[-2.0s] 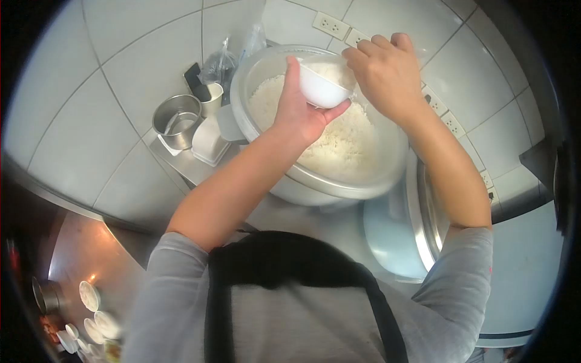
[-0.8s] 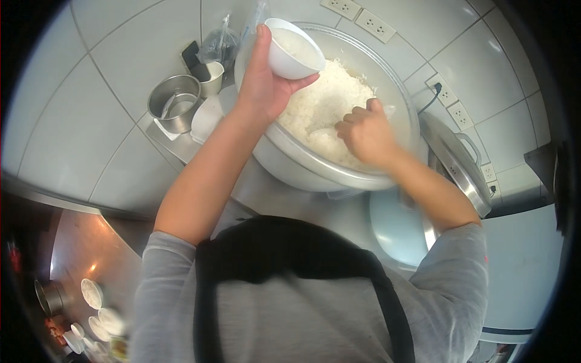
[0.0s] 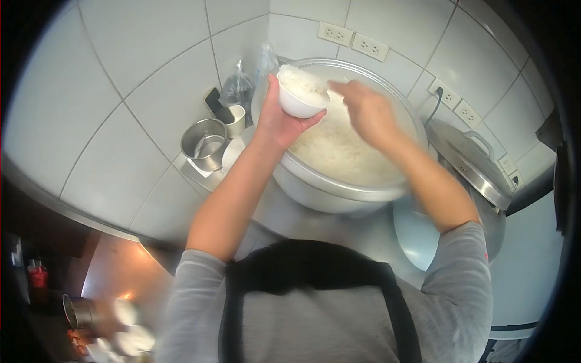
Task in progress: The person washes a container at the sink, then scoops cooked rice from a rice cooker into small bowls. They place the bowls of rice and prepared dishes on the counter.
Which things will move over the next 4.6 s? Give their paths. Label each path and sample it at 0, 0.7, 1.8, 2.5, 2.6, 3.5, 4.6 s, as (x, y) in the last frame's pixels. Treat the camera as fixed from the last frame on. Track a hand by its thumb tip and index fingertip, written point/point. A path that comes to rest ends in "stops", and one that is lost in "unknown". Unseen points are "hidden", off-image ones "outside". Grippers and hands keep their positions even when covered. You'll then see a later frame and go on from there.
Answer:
small white rice bowl: (302, 92) (302, 90) (311, 96) (320, 105) (321, 106) (317, 101) (161, 260)
translucent white rice paddle: (313, 86) (318, 83) (351, 58) (336, 90) (332, 104) (331, 89) (209, 143)
left hand: (269, 76)/(303, 77) (267, 75)/(302, 73) (273, 74)/(324, 82) (284, 76)/(334, 89) (283, 76)/(332, 90) (278, 75)/(327, 88) (144, 274)/(155, 251)
right hand: (354, 101)/(337, 87) (350, 114)/(343, 95) (388, 81)/(378, 68) (383, 102)/(368, 87) (375, 110)/(359, 98) (380, 99)/(367, 84) (188, 94)/(194, 91)

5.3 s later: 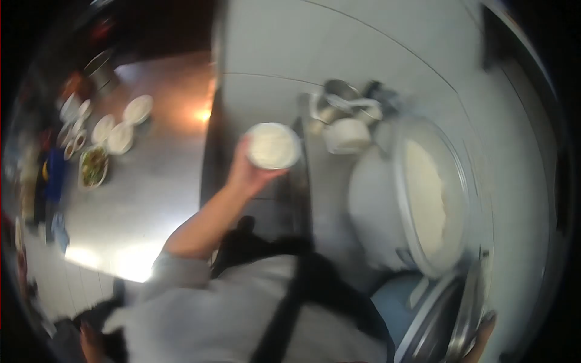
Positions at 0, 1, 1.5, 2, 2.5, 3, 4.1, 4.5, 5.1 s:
small white rice bowl: (273, 146) (136, 207) stops
steel rice cooker lid: (470, 310) (432, 196) (410, 201) stops
left hand: (245, 133)/(272, 134) (117, 261)/(122, 255) (158, 309)/(157, 304) (138, 343)/(135, 343) (156, 353)/(155, 353) (137, 352)/(143, 356) (74, 290)/(66, 282) (34, 253)/(28, 251) (28, 225)/(23, 219)
right hand: (486, 319)/(494, 312) (469, 182)/(476, 173) (458, 166)/(458, 150) (265, 233)/(266, 236) (257, 185)/(259, 186) (205, 171)/(210, 164) (104, 207)/(108, 198) (59, 228)/(58, 217) (57, 235)/(51, 225)

